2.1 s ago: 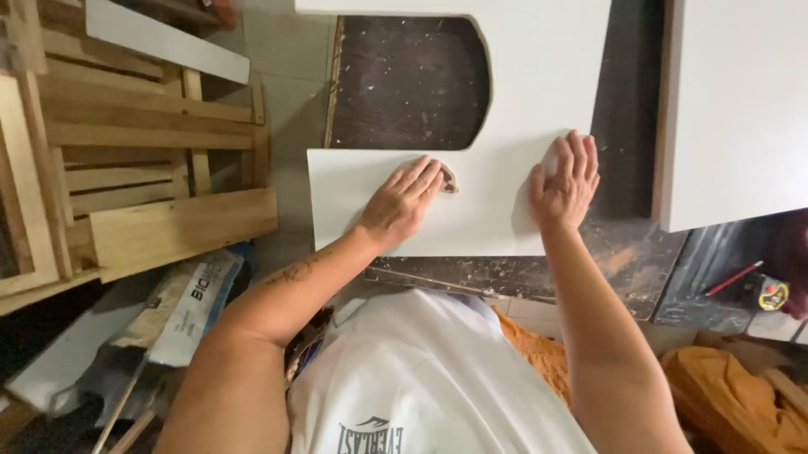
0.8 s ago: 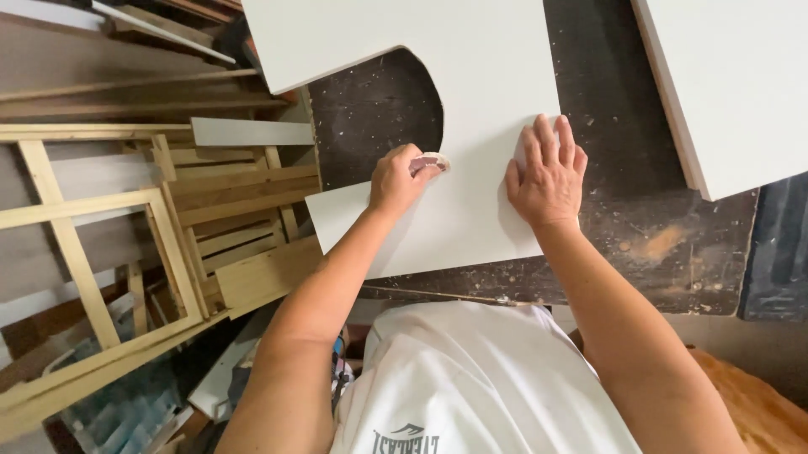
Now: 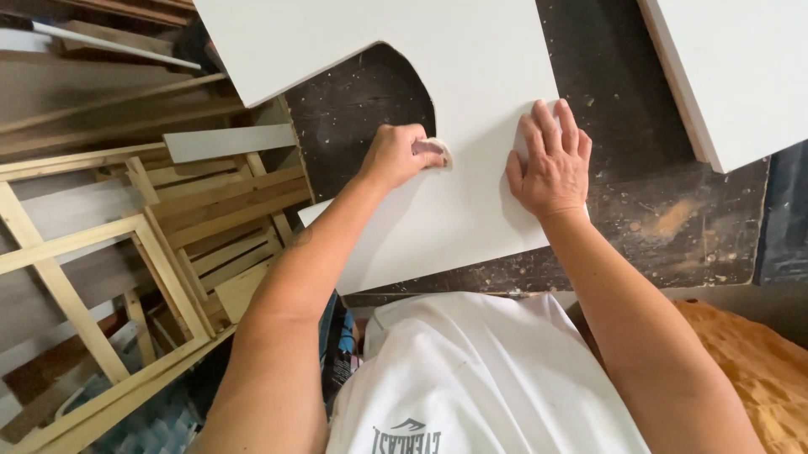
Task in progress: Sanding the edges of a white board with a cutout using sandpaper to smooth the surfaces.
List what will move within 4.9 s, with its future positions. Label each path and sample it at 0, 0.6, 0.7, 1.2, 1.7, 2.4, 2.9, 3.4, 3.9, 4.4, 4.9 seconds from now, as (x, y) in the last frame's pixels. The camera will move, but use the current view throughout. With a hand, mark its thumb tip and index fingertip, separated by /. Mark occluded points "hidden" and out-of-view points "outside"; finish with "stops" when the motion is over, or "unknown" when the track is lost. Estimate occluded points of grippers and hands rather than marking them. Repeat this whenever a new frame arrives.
folded piece of sandpaper: (433, 151) (430, 153) (436, 128) (422, 77) (432, 105) (397, 68) (404, 79) (408, 81) (403, 78) (407, 80) (379, 63)
left hand: (445, 157)/(420, 149) (442, 167)/(419, 154) (448, 138)/(422, 133) (434, 81)/(410, 92) (444, 107)/(412, 127) (397, 30)/(395, 62) (411, 46)/(402, 66) (420, 48)/(409, 71) (420, 47)/(405, 70) (412, 45)/(399, 67) (368, 26)/(370, 49)

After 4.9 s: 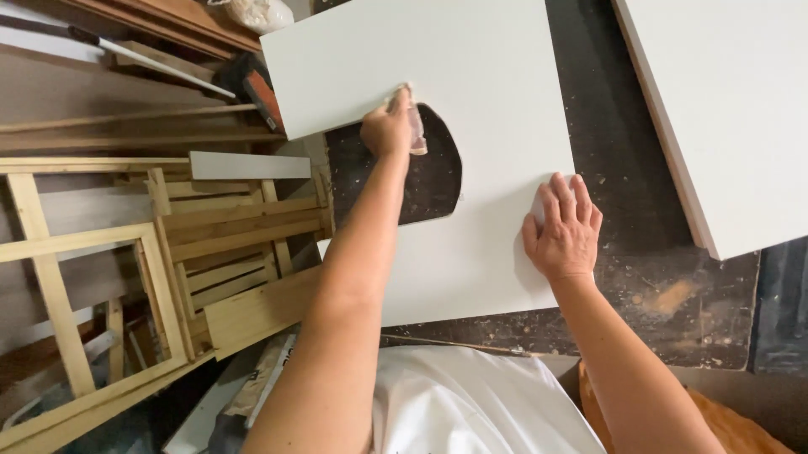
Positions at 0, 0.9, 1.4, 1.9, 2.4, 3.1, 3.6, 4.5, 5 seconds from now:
folded piece of sandpaper: (414, 122) (348, 141) (351, 136) (392, 131) (425, 122) (448, 155) (465, 166) (432, 237) (439, 216)
left hand: (411, 92)/(408, 110) (336, 116)/(337, 129) (332, 110)/(342, 126) (378, 105)/(385, 120) (429, 93)/(424, 110) (469, 140)/(449, 149) (475, 171)/(450, 172) (432, 245)/(428, 224) (439, 246)/(452, 222)
right hand: (532, 219)/(542, 188) (535, 218)/(545, 187) (536, 221)/(547, 187) (537, 218)/(548, 188) (537, 217)/(548, 187) (535, 218)/(545, 186) (534, 216)/(544, 185) (496, 239)/(496, 212) (524, 228)/(537, 192)

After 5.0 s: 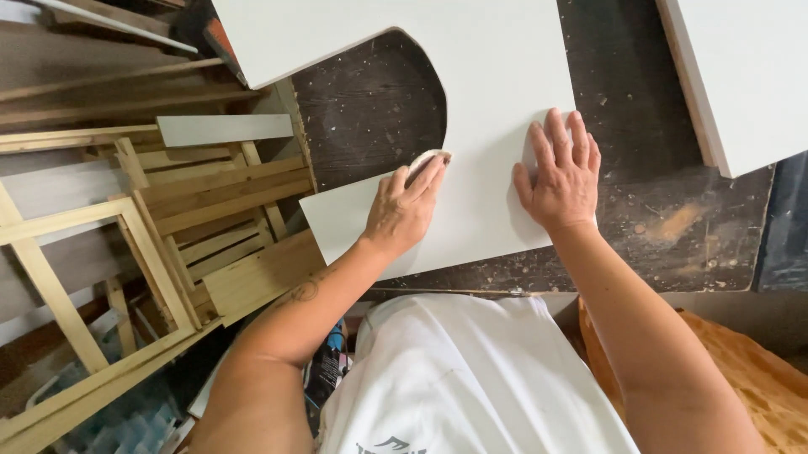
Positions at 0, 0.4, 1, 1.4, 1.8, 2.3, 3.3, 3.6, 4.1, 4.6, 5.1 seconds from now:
folded piece of sandpaper: (427, 161) (430, 165) (429, 160) (423, 170) (406, 161) (433, 170) (436, 169) (405, 166) (360, 219) (347, 205) (330, 190)
left hand: (430, 195)/(440, 167) (449, 232)/(441, 174) (462, 232)/(442, 163) (445, 229)/(436, 176) (416, 184)/(398, 147) (454, 156)/(438, 151) (449, 153)/(425, 150) (413, 149)/(390, 149) (346, 211)/(341, 207) (373, 218)/(328, 197) (337, 200)/(321, 177)

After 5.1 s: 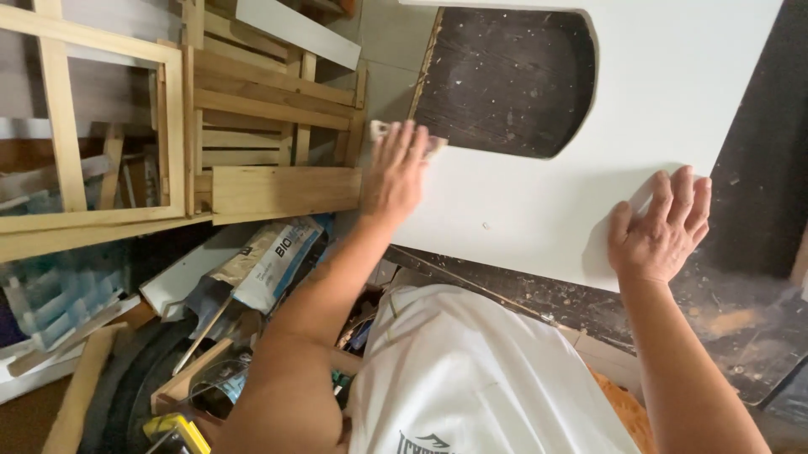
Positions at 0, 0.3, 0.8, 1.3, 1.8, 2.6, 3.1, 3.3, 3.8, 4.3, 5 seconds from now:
folded piece of sandpaper: (423, 143) (485, 157) (425, 126) (530, 167) (541, 162) (536, 163) (533, 166) (535, 163) stops
left hand: (423, 156)/(422, 126) (502, 194)/(498, 148) (416, 137)/(424, 121) (531, 189)/(546, 170) (538, 177)/(556, 161) (524, 181)/(544, 164) (521, 182)/(541, 167) (520, 180)/(543, 165) (530, 172)/(551, 158) (525, 176)/(546, 162) (524, 176)/(547, 162)
right hand: (627, 207)/(660, 176) (625, 209)/(657, 176) (485, 233)/(509, 192) (631, 208)/(679, 173) stops

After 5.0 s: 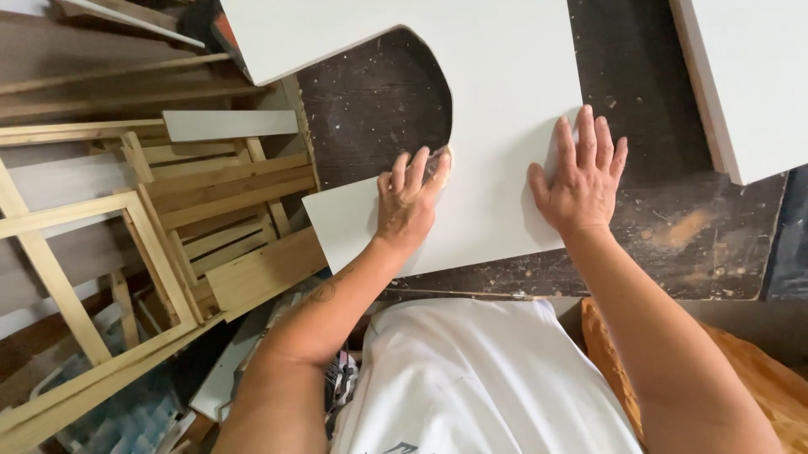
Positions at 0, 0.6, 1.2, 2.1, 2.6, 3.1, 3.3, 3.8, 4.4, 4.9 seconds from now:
folded piece of sandpaper: (436, 160) (443, 157) (436, 165) (378, 153) (434, 165) (431, 70) (440, 69) (374, 38) (306, 67) (298, 72)
left hand: (431, 180)/(444, 160) (437, 173)/(450, 153) (433, 181)/(446, 162) (381, 170)/(391, 151) (439, 179)/(458, 165) (452, 98)/(458, 64) (456, 99)/(465, 63) (396, 42)/(390, 17) (324, 75)/(304, 51) (300, 81)/(292, 46)
right hand: (537, 168)/(559, 119) (536, 169)/(560, 119) (535, 169)/(559, 119) (385, 287)/(369, 256) (528, 156)/(560, 103) stops

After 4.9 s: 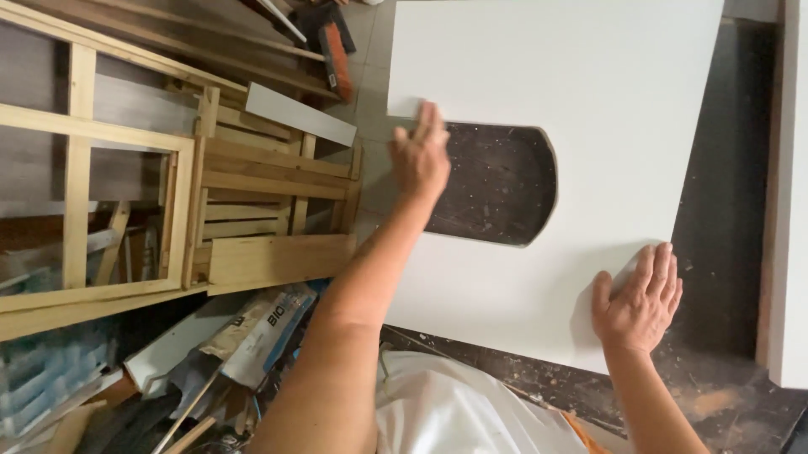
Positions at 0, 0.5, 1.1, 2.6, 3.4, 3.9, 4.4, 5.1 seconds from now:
folded piece of sandpaper: (429, 121) (401, 114) (356, 121) (399, 62) (403, 49) (393, 135) (377, 284) (376, 271)
left hand: (427, 128)/(437, 100) (402, 129)/(408, 98) (366, 131)/(359, 110) (405, 69)/(397, 47) (405, 61)/(401, 36) (391, 150)/(395, 124) (379, 300)/(376, 280) (370, 287)/(376, 269)
right hand: (606, 276)/(651, 245) (608, 275)/(653, 247) (589, 258)/(646, 237) (545, 180)/(610, 140) (547, 179)/(613, 142) (546, 181)/(610, 142) (560, 174)/(625, 139) (552, 175)/(622, 139)

